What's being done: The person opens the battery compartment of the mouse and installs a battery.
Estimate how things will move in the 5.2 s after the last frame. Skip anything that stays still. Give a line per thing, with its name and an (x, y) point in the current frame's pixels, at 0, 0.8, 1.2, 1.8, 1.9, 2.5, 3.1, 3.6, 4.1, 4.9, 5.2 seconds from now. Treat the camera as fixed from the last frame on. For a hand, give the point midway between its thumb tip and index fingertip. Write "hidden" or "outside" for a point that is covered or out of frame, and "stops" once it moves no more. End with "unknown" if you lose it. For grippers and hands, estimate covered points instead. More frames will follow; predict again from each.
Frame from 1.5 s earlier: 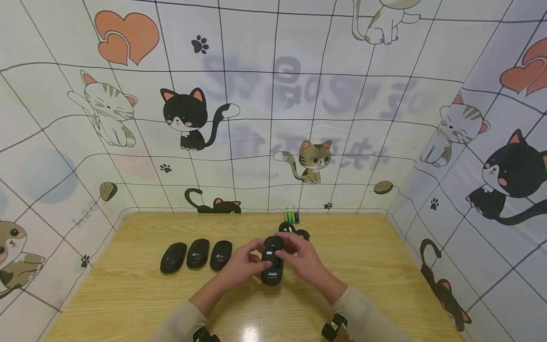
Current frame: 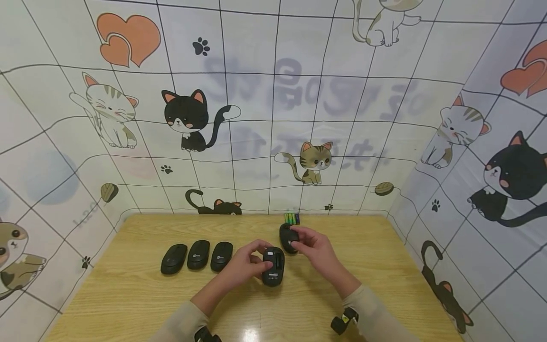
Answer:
black curved battery cover: (291, 235) (309, 226) (317, 229) (319, 233) (319, 234) stops
dark blue battery: (297, 219) (297, 219) (297, 219) (297, 219) (297, 219) (297, 219) (297, 219) (298, 217) (300, 218) (292, 226) (288, 233)
right hand: (294, 237) (315, 228) (322, 230) (324, 235) (324, 235) (317, 226) (300, 217) (301, 218) (304, 219) (298, 221) (294, 227)

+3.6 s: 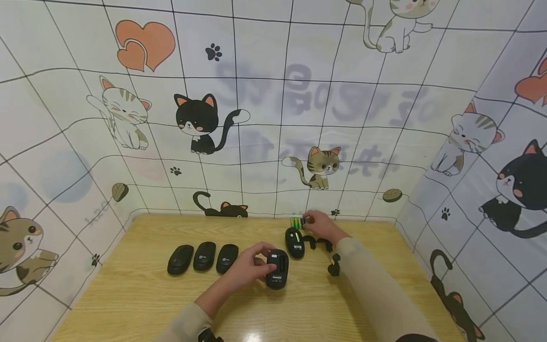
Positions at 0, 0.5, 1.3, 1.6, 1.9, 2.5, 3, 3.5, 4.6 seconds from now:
dark blue battery: (304, 221) (307, 222) (299, 230) (295, 237) (288, 248) (284, 260) (284, 262) (283, 262) (284, 257)
right hand: (307, 222) (310, 223) (305, 225) (300, 231) (294, 239) (286, 256) (286, 256) (286, 255) (283, 264)

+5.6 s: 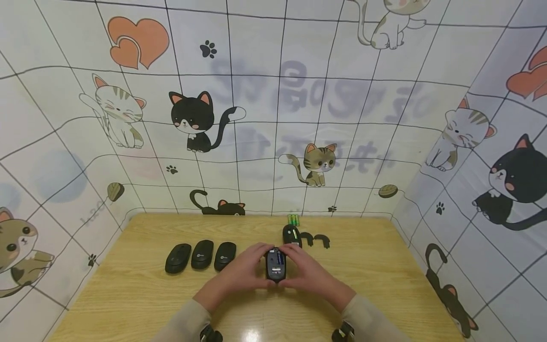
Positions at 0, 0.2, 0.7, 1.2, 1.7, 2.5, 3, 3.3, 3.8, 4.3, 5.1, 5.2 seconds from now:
black wireless mouse: (276, 265) (274, 260) (272, 249) (272, 244) stops
dark blue battery: (280, 257) (280, 253) (277, 243) (277, 237) stops
left hand: (278, 264) (277, 260) (275, 249) (275, 244) (275, 243) (276, 242) (275, 241) (271, 242) (250, 244) (235, 248) (226, 258) (227, 258)
right hand: (282, 265) (281, 261) (278, 250) (278, 244) (277, 244) (276, 244) (278, 242) (275, 244) (261, 248) (245, 252) (231, 258) (229, 260)

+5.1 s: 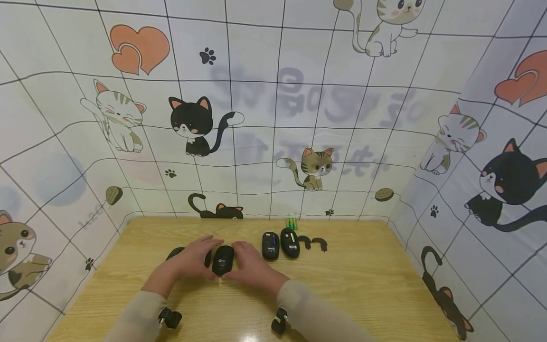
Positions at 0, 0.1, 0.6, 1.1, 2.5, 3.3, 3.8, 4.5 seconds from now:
black wireless mouse with logo: (223, 260) (222, 260) (223, 260) (231, 253) (258, 254) (264, 252) (265, 252) (268, 258)
left hand: (223, 261) (224, 262) (226, 262) (234, 254) (262, 255) (266, 253) stops
right hand: (229, 261) (227, 263) (226, 264) (235, 253) (263, 257) (268, 253) (272, 252) (274, 250)

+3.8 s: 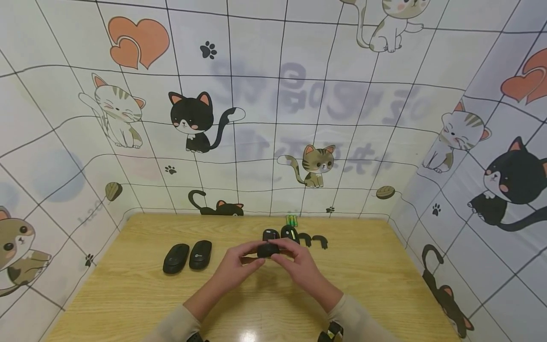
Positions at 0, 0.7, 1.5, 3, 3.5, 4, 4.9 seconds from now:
black wireless mouse with logo: (268, 251) (269, 258) (268, 263) (268, 265) (269, 267) stops
black curved battery cover: hidden (270, 247) (269, 248) (268, 251) (271, 249) (280, 241) (298, 234)
right hand: (273, 250) (275, 248) (271, 252) (271, 253) (274, 250) (282, 242) (304, 236)

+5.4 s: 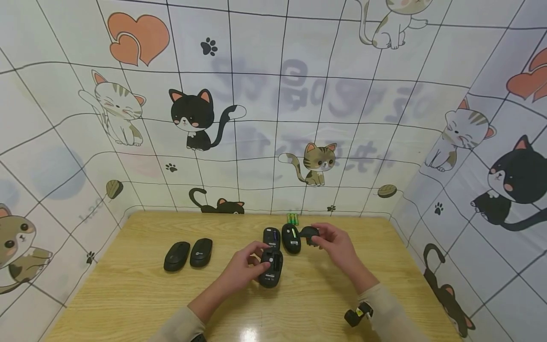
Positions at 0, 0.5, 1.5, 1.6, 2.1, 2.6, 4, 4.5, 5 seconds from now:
black curved battery cover: (309, 232) (326, 230) (338, 232) (338, 233) (337, 236) (336, 238) hidden hidden hidden
right hand: (315, 233) (331, 231) (342, 234) (343, 234) (342, 237) (342, 238) (299, 218) stops

